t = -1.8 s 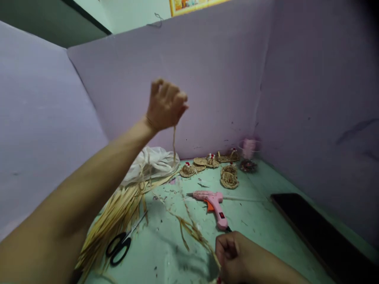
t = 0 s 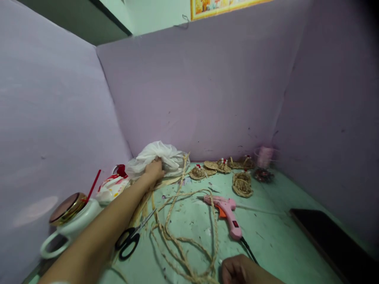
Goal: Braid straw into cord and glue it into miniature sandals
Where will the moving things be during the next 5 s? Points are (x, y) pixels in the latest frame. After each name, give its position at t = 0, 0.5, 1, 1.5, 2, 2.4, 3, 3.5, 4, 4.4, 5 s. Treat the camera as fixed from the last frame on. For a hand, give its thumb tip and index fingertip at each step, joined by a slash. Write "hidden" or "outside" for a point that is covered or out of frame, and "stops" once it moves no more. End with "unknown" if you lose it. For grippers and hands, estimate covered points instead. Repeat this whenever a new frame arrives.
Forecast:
braided straw cord: (178, 239) (180, 243) (183, 247) (212, 244) (190, 261) (189, 238) (179, 243) (181, 258) (181, 261) (180, 265) (179, 258)

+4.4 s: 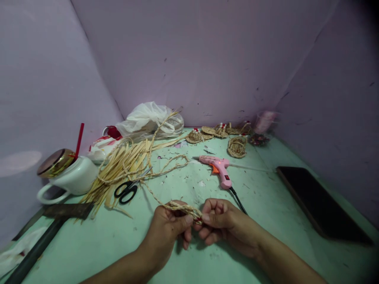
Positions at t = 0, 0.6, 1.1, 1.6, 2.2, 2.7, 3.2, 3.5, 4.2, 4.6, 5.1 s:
braided straw cord: (175, 206) (174, 201) (177, 194) (173, 195) (161, 189) (190, 175) (188, 178) (187, 180) (207, 185) (194, 188) (201, 187)
left hand: (198, 217)/(194, 219) (194, 209)/(191, 219) (196, 210)/(194, 217) (195, 221)/(191, 225) (194, 234)/(191, 238) (187, 223)/(186, 228) (188, 211)/(187, 219) (190, 215)/(186, 206) (190, 214)/(188, 210) (189, 211)/(186, 205) (191, 214)/(188, 206)
right hand: (199, 217)/(205, 218) (193, 209)/(197, 216) (191, 213)/(196, 222) (197, 212)/(199, 220) (168, 202)/(169, 190) (198, 107)/(196, 107) unknown

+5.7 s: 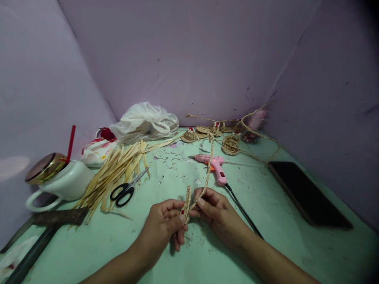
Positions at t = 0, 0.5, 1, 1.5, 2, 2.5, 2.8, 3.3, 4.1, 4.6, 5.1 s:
braided straw cord: (205, 186) (206, 187) (208, 185) (207, 184) (204, 185) (207, 185) (208, 185) (201, 185) (193, 183) (184, 181) (183, 181)
pink hot glue gun: (216, 163) (216, 163) (216, 163) (216, 163) (216, 163) (216, 163) (216, 163) (216, 163) (215, 163) (232, 174) (224, 200)
left hand: (191, 215)/(187, 207) (192, 218)/(191, 214) (194, 221)/(192, 213) (193, 222)/(195, 214) (192, 224)/(198, 215) (194, 226)/(199, 215) (195, 224)/(198, 214) (186, 210)/(184, 200) (183, 207)/(179, 198) (177, 201)/(175, 196) (178, 202)/(177, 195)
right hand: (195, 199)/(197, 201) (196, 200)/(198, 200) (198, 198)/(200, 198) (200, 194)/(198, 194) (200, 195)/(199, 192) (202, 194)/(200, 195) (201, 193)/(201, 193) (200, 191)/(203, 195) (216, 177)/(217, 176) (234, 197)/(224, 186) (226, 217)/(218, 208)

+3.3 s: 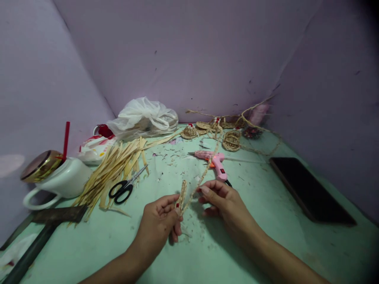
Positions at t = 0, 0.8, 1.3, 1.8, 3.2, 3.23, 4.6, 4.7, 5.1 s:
braided straw cord: (200, 181) (192, 179) (183, 178) stops
pink hot glue gun: (215, 160) (214, 159) (228, 171) (222, 196) (219, 197) (219, 197) (224, 189) (224, 190) (221, 193)
left hand: (185, 207)/(183, 197) (182, 204)/(179, 195) (176, 198)/(174, 193) stops
right hand: (199, 188)/(203, 191) (216, 173)/(217, 172) (234, 194)/(224, 182) (226, 214)/(218, 205) (223, 212)/(220, 214) (223, 212)/(220, 214) (226, 206)/(220, 200) (225, 207)/(218, 200) (224, 209)/(219, 205)

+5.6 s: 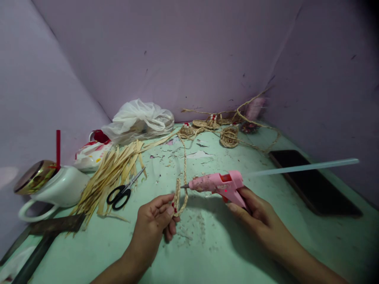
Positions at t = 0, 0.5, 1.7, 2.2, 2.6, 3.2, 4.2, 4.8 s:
braided straw cord: (185, 175) (184, 176) (186, 175) (188, 173) (183, 175) (182, 181) (183, 181) (177, 180)
pink hot glue gun: (224, 185) (225, 186) (229, 184) (231, 182) (234, 179) (220, 199) (237, 165) (199, 157)
left hand: (178, 206)/(176, 198) (178, 206)/(176, 197) (179, 208)/(178, 198) (180, 209)/(179, 199) (177, 205)/(176, 197) (175, 206)/(174, 196) (175, 207)/(174, 201) (167, 205)/(167, 199)
right hand: (227, 201)/(225, 201) (228, 202)/(225, 202) (229, 200)/(228, 198) (231, 198)/(229, 193) (234, 198)/(230, 195) (225, 214)/(215, 203) (236, 183)/(232, 183) (203, 166)/(205, 168)

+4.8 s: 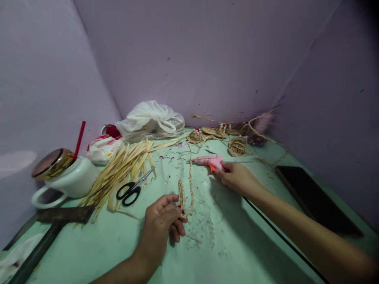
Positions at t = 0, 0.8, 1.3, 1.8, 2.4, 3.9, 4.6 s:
braided straw cord: (191, 183) (211, 187) (217, 187) (219, 190) (224, 191) stops
left hand: (181, 206)/(179, 200) (194, 214)/(193, 209) (197, 218)/(198, 213) (199, 220)/(199, 213) (199, 221)/(199, 216) (193, 223)/(196, 227) (196, 226)/(199, 230)
right hand: (215, 172)/(218, 174) (200, 213)/(203, 213) (201, 211)/(206, 211) (205, 217)/(208, 211) (204, 213)/(207, 209) (210, 204)/(213, 199) (211, 200)/(214, 198)

